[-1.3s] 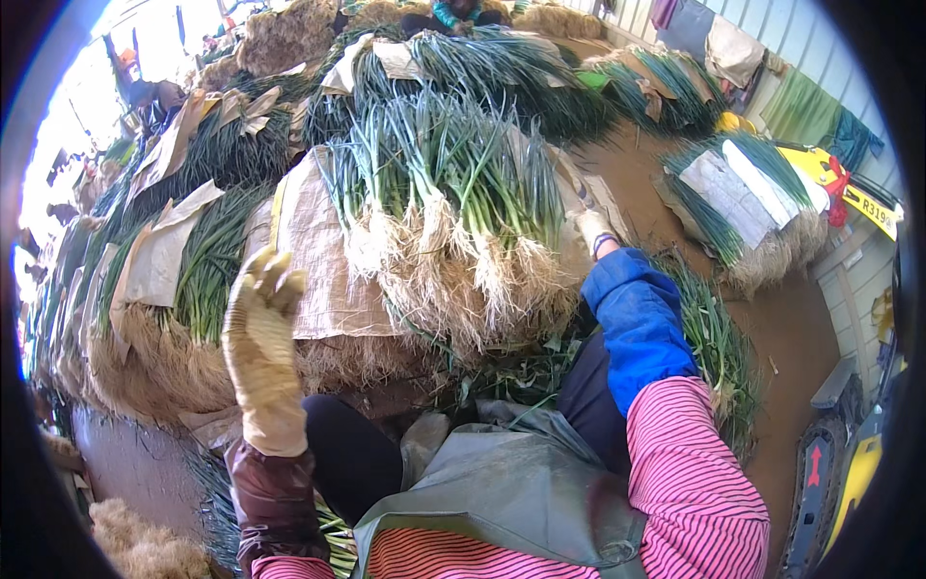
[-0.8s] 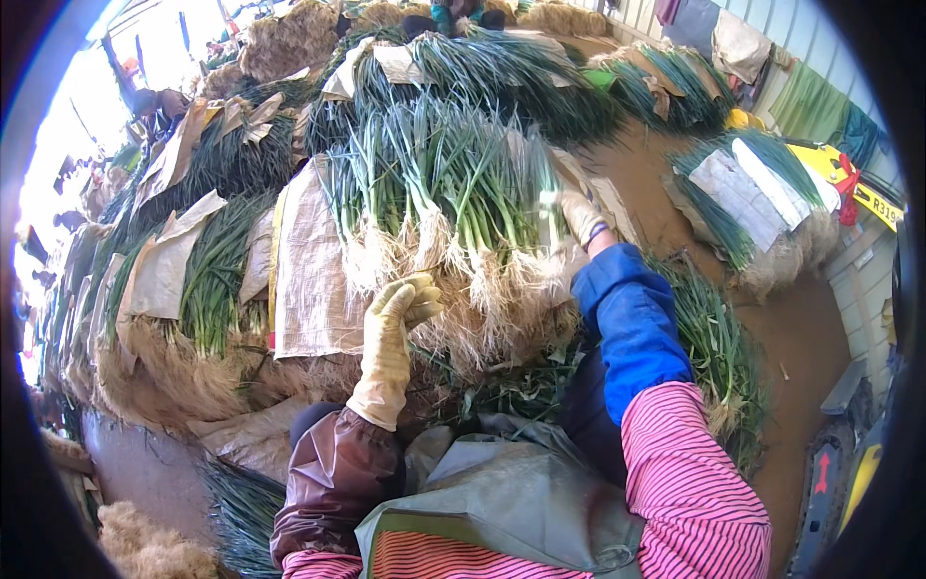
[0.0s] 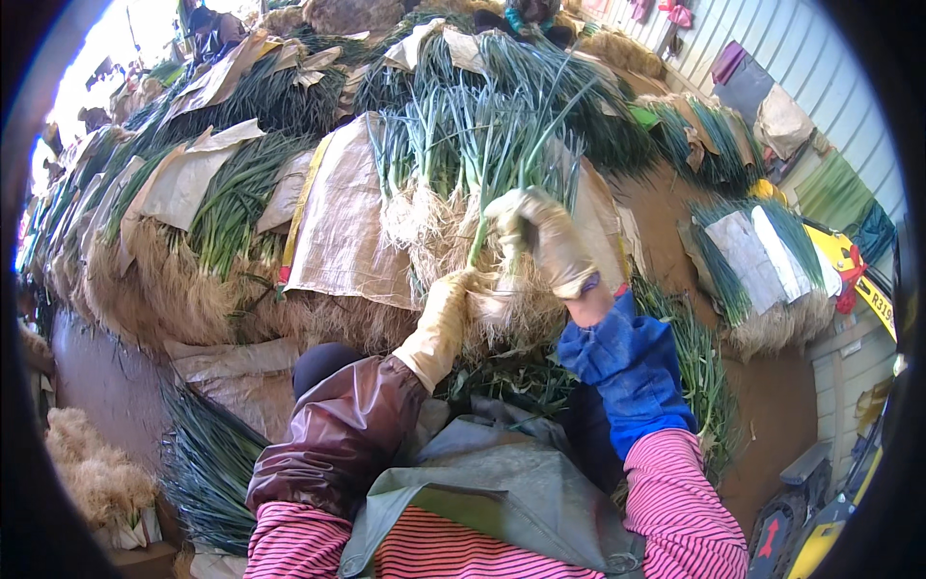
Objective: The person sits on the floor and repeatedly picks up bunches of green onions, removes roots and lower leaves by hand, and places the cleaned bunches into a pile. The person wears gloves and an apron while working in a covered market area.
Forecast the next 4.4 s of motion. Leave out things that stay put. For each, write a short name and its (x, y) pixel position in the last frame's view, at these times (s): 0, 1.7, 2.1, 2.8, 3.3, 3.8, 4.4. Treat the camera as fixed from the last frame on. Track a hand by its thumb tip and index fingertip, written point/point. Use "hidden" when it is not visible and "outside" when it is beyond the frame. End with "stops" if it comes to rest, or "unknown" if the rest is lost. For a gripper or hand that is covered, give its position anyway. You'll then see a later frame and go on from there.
bunch of green onions: (476, 239) (455, 249) (459, 207) (460, 233) stops
handful of thin green onions: hidden (501, 259) (579, 233) hidden hidden hidden hidden
left hand: (476, 267)/(490, 274) (451, 325)/(458, 306) (445, 288)/(463, 294) (462, 300)/(472, 305) (463, 319)/(478, 315) (465, 309)/(469, 310) (501, 389)/(495, 390)
right hand: (521, 196)/(507, 203) (459, 282)/(457, 282) (568, 243)/(554, 245) (669, 306)/(657, 304) (466, 270)/(460, 280) (461, 264)/(457, 270) (469, 267)/(452, 270)

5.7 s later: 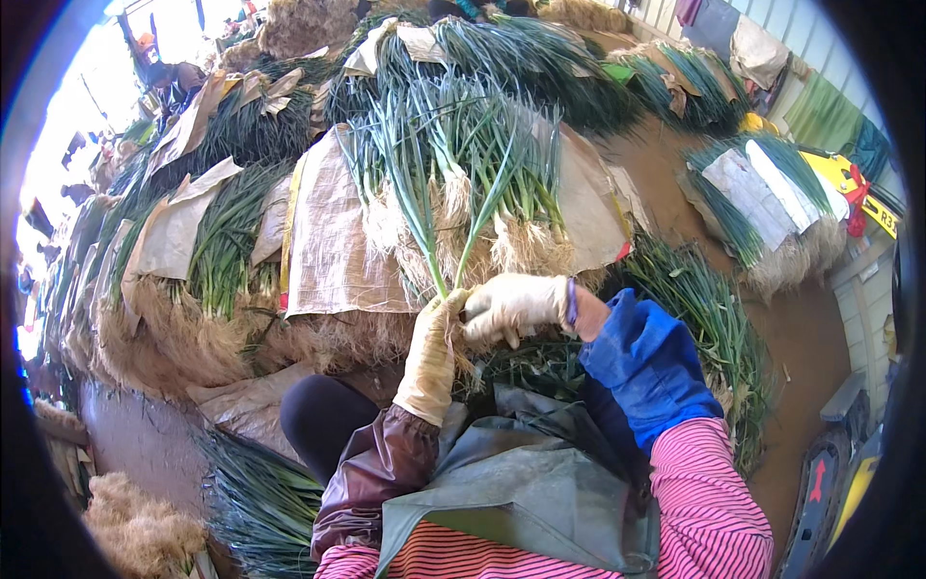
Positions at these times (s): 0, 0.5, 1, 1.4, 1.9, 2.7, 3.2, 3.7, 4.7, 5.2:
bunch of green onions: (431, 258) (420, 235) (384, 252) (379, 247) (422, 248) (420, 258) (424, 260) (415, 256) (430, 250) (431, 245)
long green onion leaf: (482, 224) (567, 174) hidden hidden hidden hidden hidden hidden hidden hidden
left hand: (454, 294)/(470, 294) (464, 286)/(480, 280) (439, 274)/(460, 267) (433, 269)/(459, 259) (453, 274)/(467, 271) (474, 282)/(473, 281) (466, 281)/(462, 276) (445, 304)/(461, 288) (475, 295)/(477, 302) (466, 288)/(475, 289)
right hand: (468, 329)/(481, 331) (564, 181)/(543, 184) (508, 180)/(509, 180) (467, 189)/(474, 191) (459, 242)/(468, 256) (462, 187)/(491, 185) (409, 262)/(414, 267) (439, 235)/(427, 254) (473, 240)/(476, 251) (667, 252)/(656, 266)

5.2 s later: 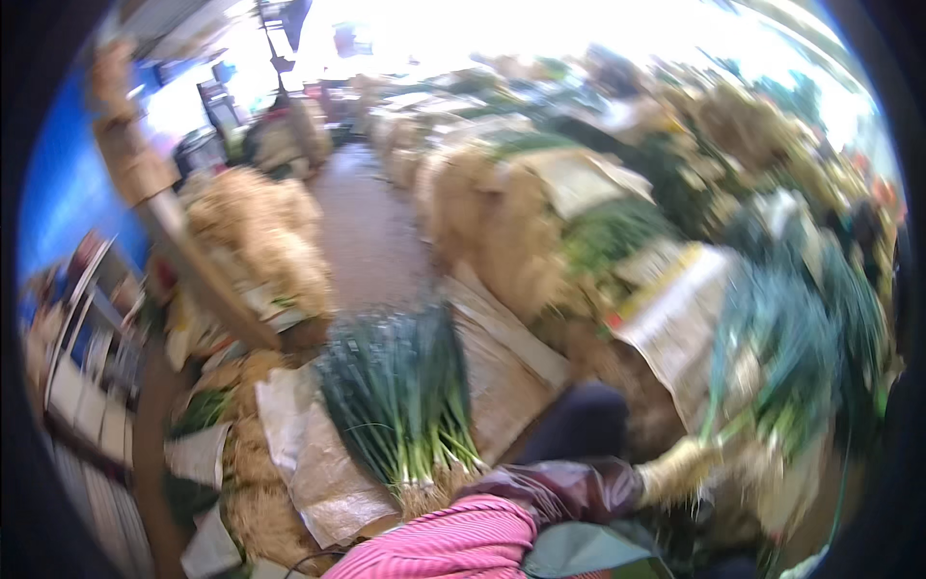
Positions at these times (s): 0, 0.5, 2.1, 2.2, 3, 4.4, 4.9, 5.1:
bunch of green onions: (726, 398) (725, 418) (738, 413) (741, 416) (731, 414) (726, 424) (725, 422) (740, 425)
left hand: (714, 444)/(715, 450) (718, 459)/(714, 466) (731, 454)/(740, 469) (731, 453)/(740, 468) (719, 452)/(720, 461) (714, 462)/(713, 472) (713, 467)/(709, 471) (709, 484)/(705, 483)
right hand: (802, 535)/(789, 538) (780, 474)/(770, 471) (738, 450)/(751, 425) (738, 450)/(751, 424) (748, 446)/(735, 453) (715, 455)/(706, 465) (713, 458)/(707, 459) (706, 460)/(700, 466)

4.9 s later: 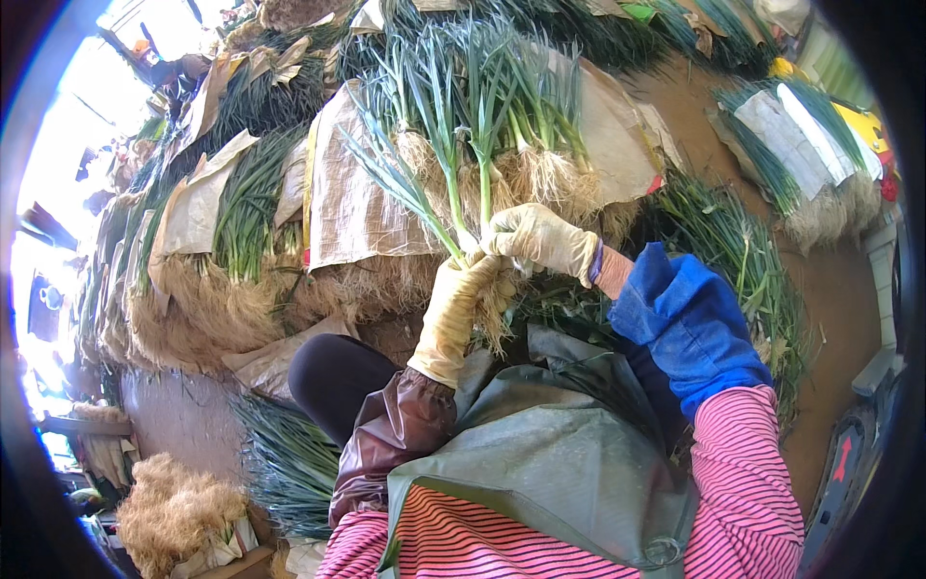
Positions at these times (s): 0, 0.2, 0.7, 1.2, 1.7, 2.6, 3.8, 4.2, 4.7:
bunch of green onions: (457, 210) (473, 196) (474, 208) (479, 209) (466, 205) (404, 221) (425, 203) (424, 212) (423, 214)
left hand: (497, 254)/(504, 255) (517, 266)/(517, 265) (519, 268)/(521, 274) (525, 282)/(533, 286) (496, 283)/(522, 287) (450, 268)/(472, 267) (463, 258)/(472, 255) (456, 250)/(469, 246) (464, 256)/(489, 244)
right hand: (489, 245)/(489, 249) (473, 264)/(479, 272) (492, 167)/(520, 173) (486, 168)/(513, 171) (497, 142)/(517, 150) (508, 191)/(522, 179) (462, 228)/(457, 237) (503, 288)/(515, 281) (478, 178)/(459, 193)

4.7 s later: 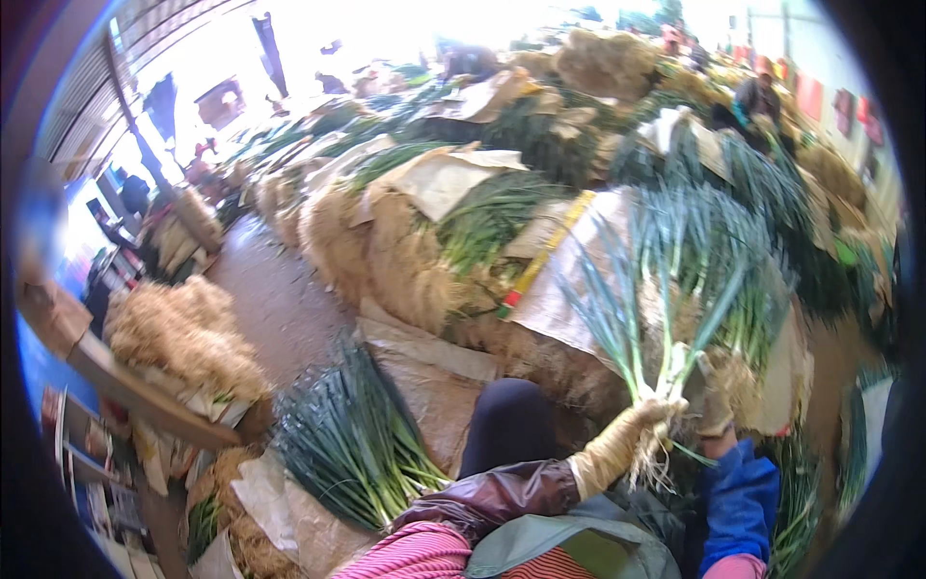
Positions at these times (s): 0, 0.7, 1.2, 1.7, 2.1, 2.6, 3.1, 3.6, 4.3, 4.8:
bunch of green onions: (658, 355) (636, 352) (650, 358) (653, 363) (670, 350) (651, 341) (675, 360) (669, 365) (671, 364) (658, 363)
long green onion leaf: hidden hidden (666, 354) (563, 438) (683, 446) hidden hidden hidden hidden hidden
clump of rooted green onions: hidden hidden hidden hidden (756, 331) (740, 337) (727, 371) (716, 363) (717, 354) (708, 363)
left hand: (666, 403)/(680, 405) (663, 403)/(669, 408) (671, 408)/(671, 411) (666, 412)/(671, 415) (669, 402)/(671, 409) (658, 387)/(671, 388) (683, 398)/(690, 387) (679, 410)/(687, 404) (686, 408)/(693, 401) (672, 401)/(679, 395)
right hand: (698, 353)/(677, 353) (675, 386)/(683, 386) (697, 364)/(693, 382) (652, 468)/(662, 453) (727, 350)/(735, 355) (722, 362)/(719, 362) (716, 382)/(710, 396) (697, 386)/(689, 381) (705, 374)/(698, 372) (692, 384)/(687, 384)

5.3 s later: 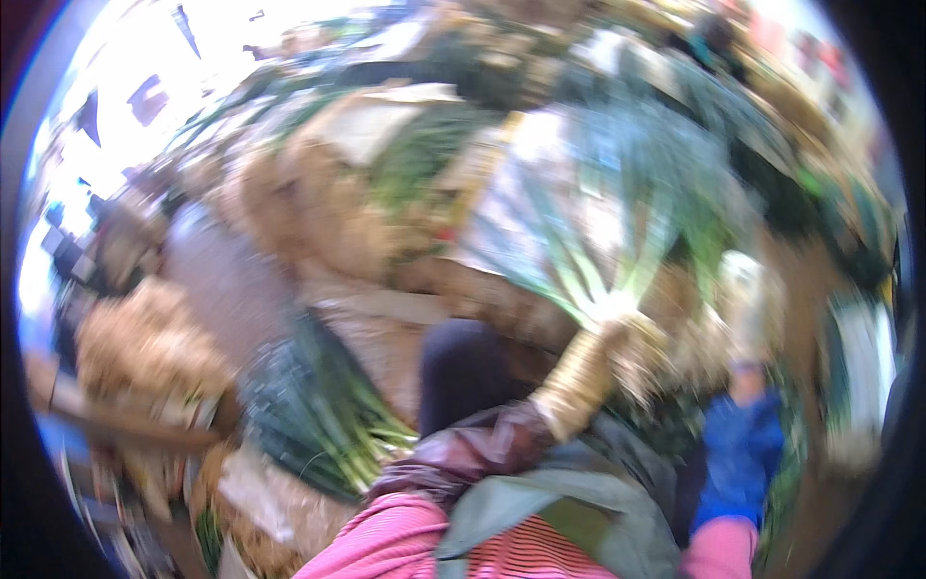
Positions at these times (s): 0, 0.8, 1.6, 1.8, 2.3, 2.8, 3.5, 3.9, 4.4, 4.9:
bunch of green onions: (600, 272) (600, 291) (614, 309) (608, 303) (605, 284) (617, 293) (601, 296) (612, 305) (622, 297) (611, 299)
clump of rooted green onions: (709, 261) (698, 243) (701, 242) (701, 239) (724, 271) (721, 286) (721, 286) (721, 286) (721, 286) hidden
left hand: (624, 321)/(648, 325) (647, 334)/(648, 335) (659, 366)/(662, 363) (654, 355)/(651, 357) (630, 324)/(632, 325) (639, 344)/(646, 336) (617, 346)/(623, 337) (636, 360)/(636, 361) (635, 345)/(636, 342) (654, 371)/(654, 365)
right hand: (730, 272)/(730, 262) (687, 274)/(686, 293) (665, 270)/(673, 282) (660, 273)/(665, 286) (750, 318)/(733, 315) (783, 435)/(795, 428) (618, 392)/(608, 392) (683, 337)/(693, 340) (639, 375)/(638, 368) (656, 302)/(666, 306)

